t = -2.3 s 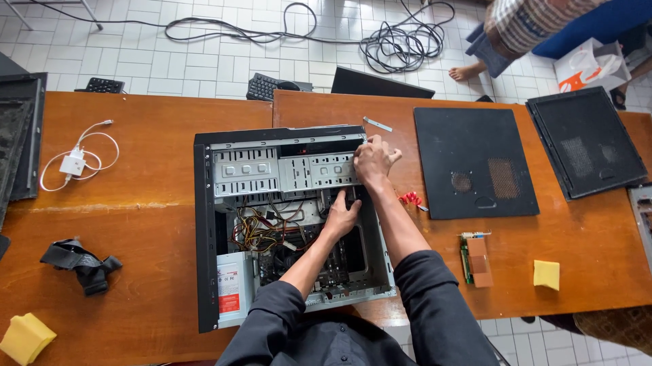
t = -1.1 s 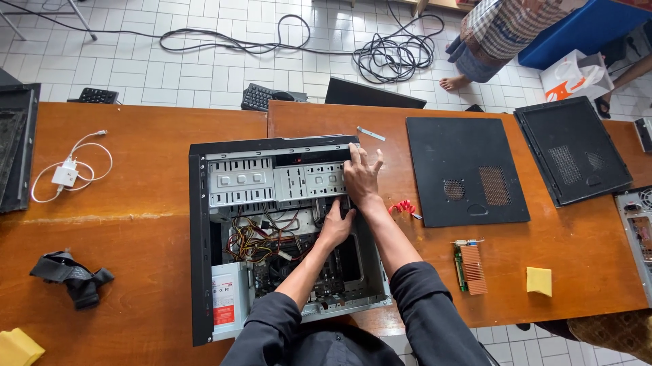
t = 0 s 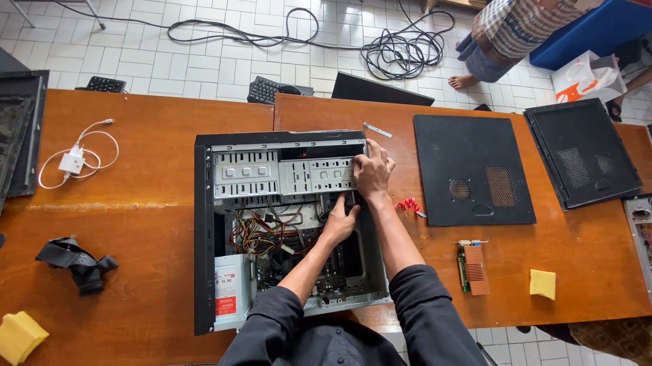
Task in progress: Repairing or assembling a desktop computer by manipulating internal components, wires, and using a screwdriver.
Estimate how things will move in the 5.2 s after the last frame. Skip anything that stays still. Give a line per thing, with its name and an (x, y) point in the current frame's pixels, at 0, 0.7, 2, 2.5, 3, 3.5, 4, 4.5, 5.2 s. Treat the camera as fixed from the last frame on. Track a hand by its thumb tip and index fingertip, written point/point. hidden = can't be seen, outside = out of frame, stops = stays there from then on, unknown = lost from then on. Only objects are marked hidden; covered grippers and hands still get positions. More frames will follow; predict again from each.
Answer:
right hand: (355, 163)/(355, 161) (356, 163)/(357, 160) (354, 164)/(357, 163) (354, 163)/(357, 162) (354, 163)/(359, 161) (354, 162)/(359, 160) (353, 162)/(358, 159) (438, 233)/(436, 230) (394, 283)/(403, 275)

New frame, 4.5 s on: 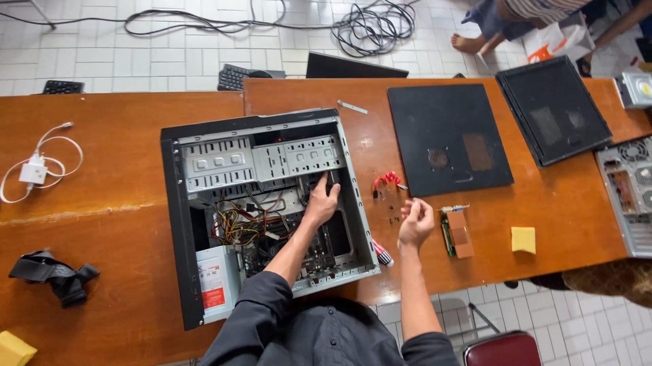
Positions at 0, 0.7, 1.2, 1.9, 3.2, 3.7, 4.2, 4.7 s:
red-handled screwdriver: (379, 250) (381, 242) (404, 187) (354, 142) (342, 135) (334, 121) (336, 126) (340, 127)
right hand: (418, 202)/(416, 199) (381, 256)/(389, 247) (415, 202)/(427, 191) (361, 147)/(367, 132) (348, 144)/(345, 126) (333, 125)/(337, 107) (340, 118)/(344, 105) (341, 118)/(357, 106)

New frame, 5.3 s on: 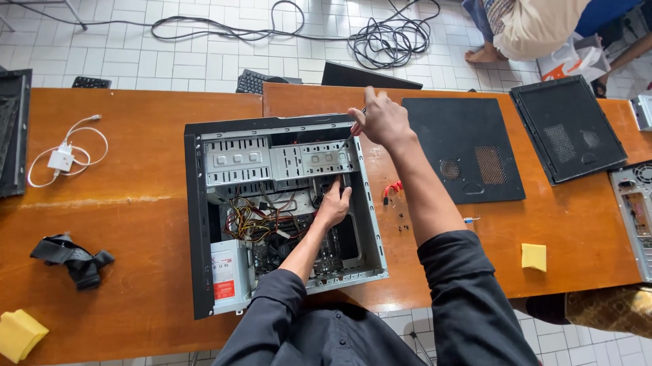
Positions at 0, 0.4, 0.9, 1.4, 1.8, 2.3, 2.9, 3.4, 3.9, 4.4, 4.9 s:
right hand: (352, 113)/(368, 104) (360, 127)/(368, 113) (356, 119)/(371, 109) (358, 114)/(385, 121) (354, 116)/(374, 108) (346, 102)/(370, 104) (352, 118)/(363, 104) (349, 128)/(358, 106) (347, 124)/(367, 109) stops

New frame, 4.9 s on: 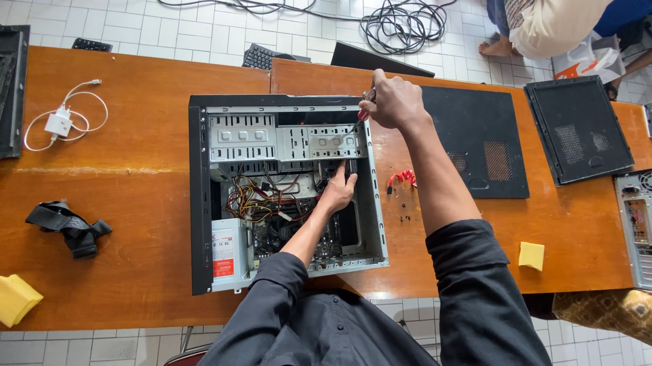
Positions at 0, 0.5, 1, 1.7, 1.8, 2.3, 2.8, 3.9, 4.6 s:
right hand: (363, 104)/(377, 91) (362, 104)/(378, 92) (360, 104)/(378, 90) (368, 117)/(369, 100) (363, 109)/(373, 99) (365, 104)/(373, 97) (368, 104)/(374, 97) (356, 94)/(374, 85) (370, 116)/(365, 99)

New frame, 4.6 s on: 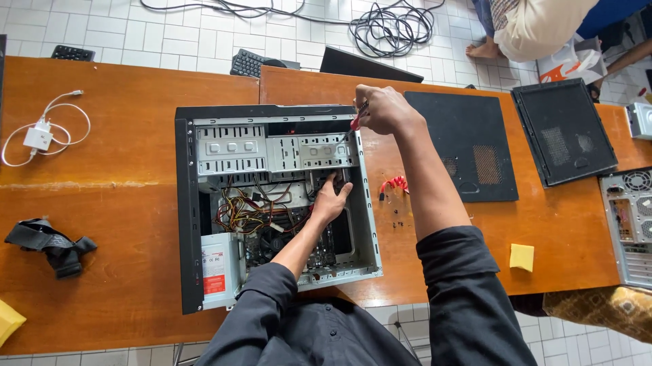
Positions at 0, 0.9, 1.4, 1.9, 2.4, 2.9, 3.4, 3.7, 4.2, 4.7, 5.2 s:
red-handled screwdriver: (354, 122) (355, 139) (369, 142) (358, 134) (357, 133) (366, 134) (434, 193) (403, 266) (391, 250) (387, 261) (387, 261)
left hand: (350, 183)/(335, 174) (354, 183)/(341, 176) (377, 202)/(339, 169) (373, 202)/(340, 168) (373, 202)/(339, 168) (374, 203)/(340, 170) (374, 203)/(341, 172) (376, 202)/(341, 170) (351, 216)/(348, 195) (231, 228)/(239, 224) (221, 224)/(229, 221)
right hand: (361, 127)/(356, 110) (343, 121)/(360, 109) (355, 126)/(375, 115) (354, 108)/(380, 104) (354, 105)/(381, 100) (352, 114)/(368, 102) (469, 163)/(445, 163) (406, 244)/(400, 246) (366, 243)/(370, 234) (393, 230)/(396, 228) (398, 226)/(400, 222)

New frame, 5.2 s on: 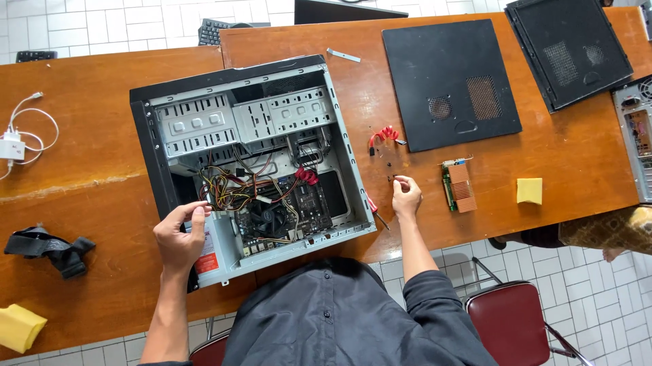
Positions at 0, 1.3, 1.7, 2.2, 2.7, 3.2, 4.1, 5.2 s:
red-handled screwdriver: (373, 207) (373, 207) (373, 207) (373, 207) (373, 207) hidden hidden (349, 184)
small screw: (393, 179) (301, 193) (298, 197) (296, 194) (298, 193) (297, 201) (294, 195) (293, 188)
left hand: (199, 206)/(207, 202) (303, 194)/(308, 191) (299, 196)/(303, 195) (298, 193)/(302, 195) (297, 193)/(302, 195) (294, 196)/(295, 198) (294, 192)/(293, 195) (287, 188)/(284, 192)
right hand: (395, 181)/(397, 176) (300, 196)/(301, 192) (298, 199)/(298, 197) (296, 197)/(295, 195) (297, 196)/(296, 195) (344, 184)/(339, 179) (366, 202)/(365, 193) (347, 181)/(343, 175)

